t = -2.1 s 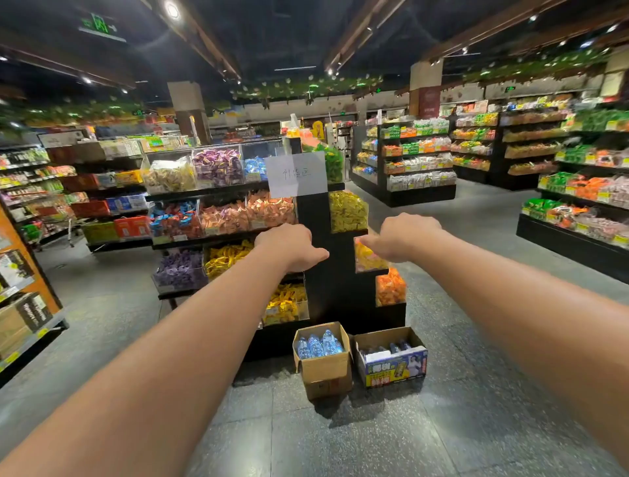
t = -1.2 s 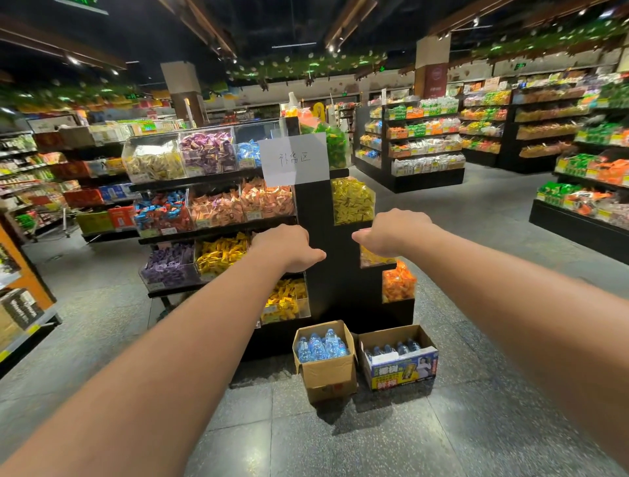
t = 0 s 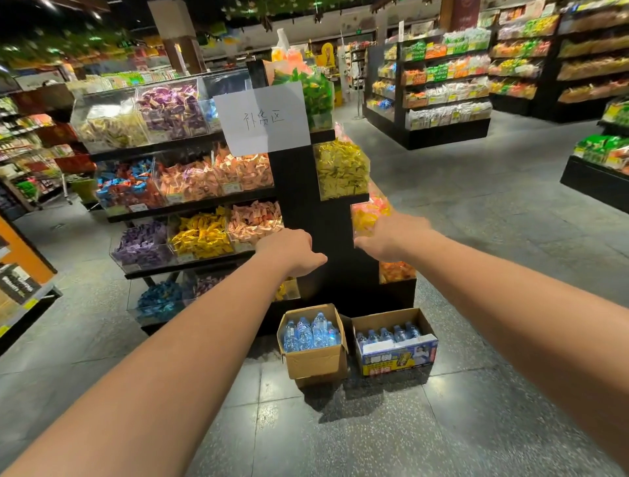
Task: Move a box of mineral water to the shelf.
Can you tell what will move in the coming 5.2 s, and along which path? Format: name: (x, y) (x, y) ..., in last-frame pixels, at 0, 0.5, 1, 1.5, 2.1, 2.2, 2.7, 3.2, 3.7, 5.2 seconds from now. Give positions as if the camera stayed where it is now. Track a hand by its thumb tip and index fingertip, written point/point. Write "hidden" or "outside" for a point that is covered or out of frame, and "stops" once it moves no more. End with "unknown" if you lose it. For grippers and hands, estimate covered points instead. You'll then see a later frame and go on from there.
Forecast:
left hand: (326, 253)/(306, 249) (290, 226)/(277, 226) (297, 212)/(287, 212) (323, 198)/(312, 200) (299, 207)/(290, 210) (294, 214)/(286, 217) (290, 248)/(283, 252) (295, 293)/(289, 297) (286, 330)/(277, 335) (281, 324)/(276, 329)
right hand: (355, 234)/(379, 231) (315, 209)/(338, 211) (314, 193)/(335, 195) (337, 182)/(352, 183) (312, 197)/(326, 199) (307, 206)/(321, 208) (304, 242)/(315, 248) (323, 284)/(330, 289) (335, 323)/(345, 321) (342, 330)/(351, 338)

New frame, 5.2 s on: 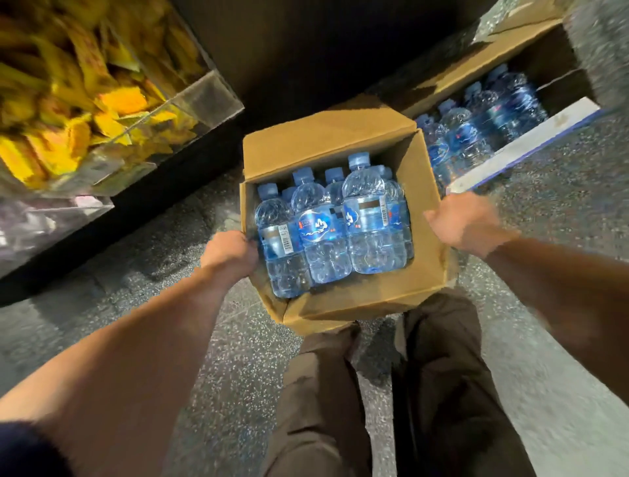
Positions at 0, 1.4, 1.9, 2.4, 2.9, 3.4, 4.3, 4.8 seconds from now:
plain brown cardboard box of water bottles: (342, 218) outside outside outside outside outside outside outside
left hand: (251, 237)/(243, 251) (553, 427)/(520, 415) outside outside outside outside outside outside
right hand: (428, 203)/(451, 210) outside outside outside outside outside outside outside

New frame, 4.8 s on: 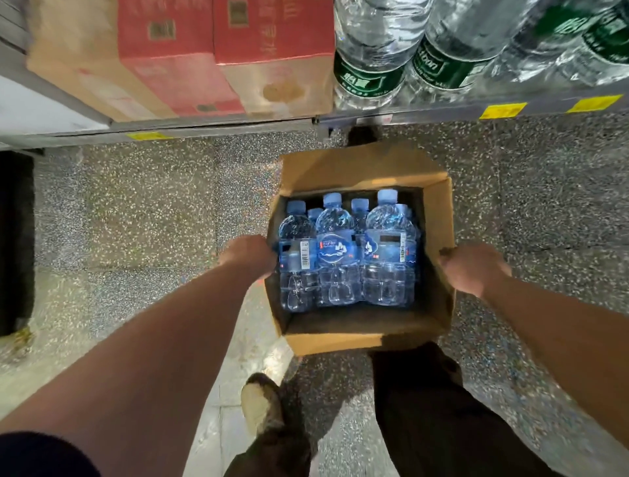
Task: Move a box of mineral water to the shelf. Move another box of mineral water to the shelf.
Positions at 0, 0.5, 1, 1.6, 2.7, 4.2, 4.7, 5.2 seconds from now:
plain brown cardboard box of water bottles: (359, 251) (357, 237) (357, 252) (357, 252) hidden hidden hidden hidden
left hand: (268, 251)/(256, 257) (263, 246)/(254, 248) (211, 200)/(212, 185) unknown
right hand: (454, 254)/(455, 262) (453, 248)/(453, 254) (414, 184)/(431, 167) unknown

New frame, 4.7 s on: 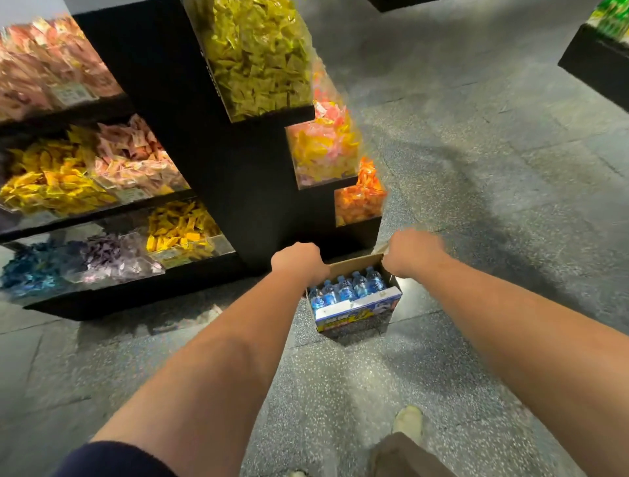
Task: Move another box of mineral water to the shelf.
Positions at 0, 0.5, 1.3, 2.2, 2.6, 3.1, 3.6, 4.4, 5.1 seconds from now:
blue and white printed box of water bottles: (352, 294) (352, 294) (352, 294) (352, 279) (352, 285) (352, 287) (354, 285) (368, 277) (431, 372)
left hand: (324, 262)/(316, 266) (336, 244)/(327, 248) (336, 264)/(331, 269) (309, 285)/(305, 289) (307, 298)/(301, 307) (311, 297)/(304, 308) (309, 297)/(304, 305) (313, 270)/(300, 274) (376, 312)/(363, 308)
right hand: (392, 252)/(398, 248) (382, 231)/(390, 226) (379, 253)/(389, 254) (388, 269)/(392, 273) (387, 272)/(396, 278) (390, 277)/(399, 280) (393, 276)/(402, 281) (423, 289)/(426, 296) (497, 441)/(499, 451)

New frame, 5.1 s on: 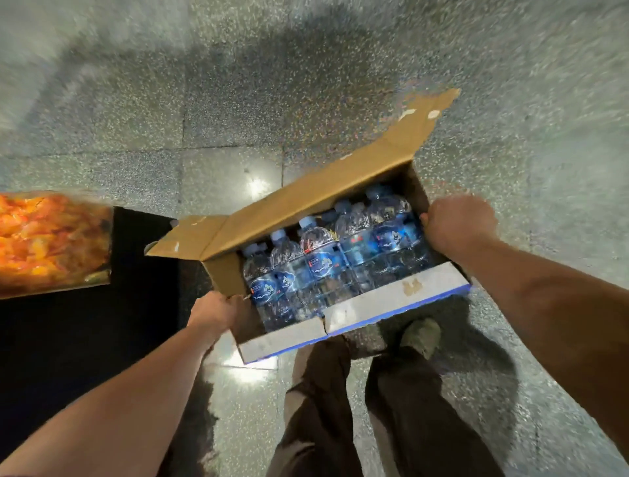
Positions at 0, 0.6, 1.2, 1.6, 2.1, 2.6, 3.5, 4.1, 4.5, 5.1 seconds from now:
blue and white printed box of water bottles: (332, 261) (486, 265) outside outside outside outside outside outside outside outside
left hand: (237, 293)/(228, 308) (370, 224)/(347, 233) outside/(596, 260) outside outside outside outside outside outside outside
right hand: (435, 210)/(444, 210) outside outside outside outside outside outside outside outside outside

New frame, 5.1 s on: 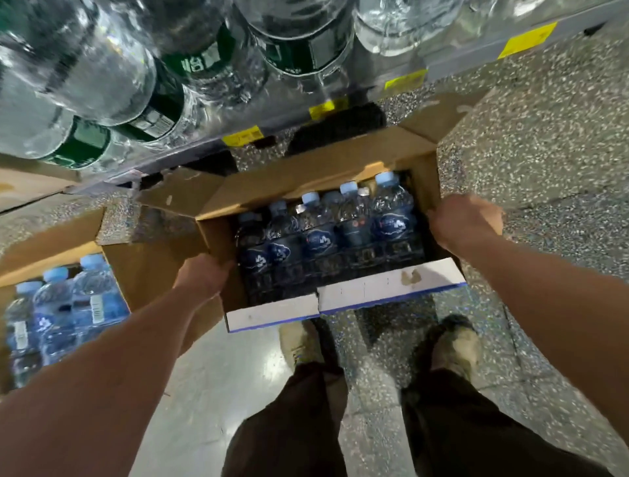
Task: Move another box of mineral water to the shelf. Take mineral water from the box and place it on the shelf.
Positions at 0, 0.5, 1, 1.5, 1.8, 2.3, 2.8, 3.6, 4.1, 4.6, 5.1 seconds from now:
blue and white printed box of water bottles: (329, 241) (306, 229) (300, 231) (300, 231) (300, 231) (300, 231) (300, 231) (300, 231) hidden hidden hidden
small water bottle with blue cap and label: (357, 226) (357, 226) (357, 226) (334, 216) (334, 216) (317, 217) (151, 269) hidden hidden hidden hidden
small water bottle with blue cap and label: (396, 219) (396, 219) (396, 219) (362, 211) (363, 211) (358, 201) (272, 171) hidden hidden hidden hidden
left hand: (228, 259)/(214, 276) (221, 258)/(212, 269) (276, 236)/(261, 233) (345, 220)/(321, 217) (347, 217)/(322, 218) (332, 210)/(308, 206) (183, 284)/(143, 235) unknown
right hand: (432, 206)/(443, 216) (396, 201)/(409, 196) (364, 219)/(373, 197) (357, 233)/(370, 221) (358, 231)/(371, 216) (346, 237)/(369, 195) (209, 282)/(296, 151) unknown

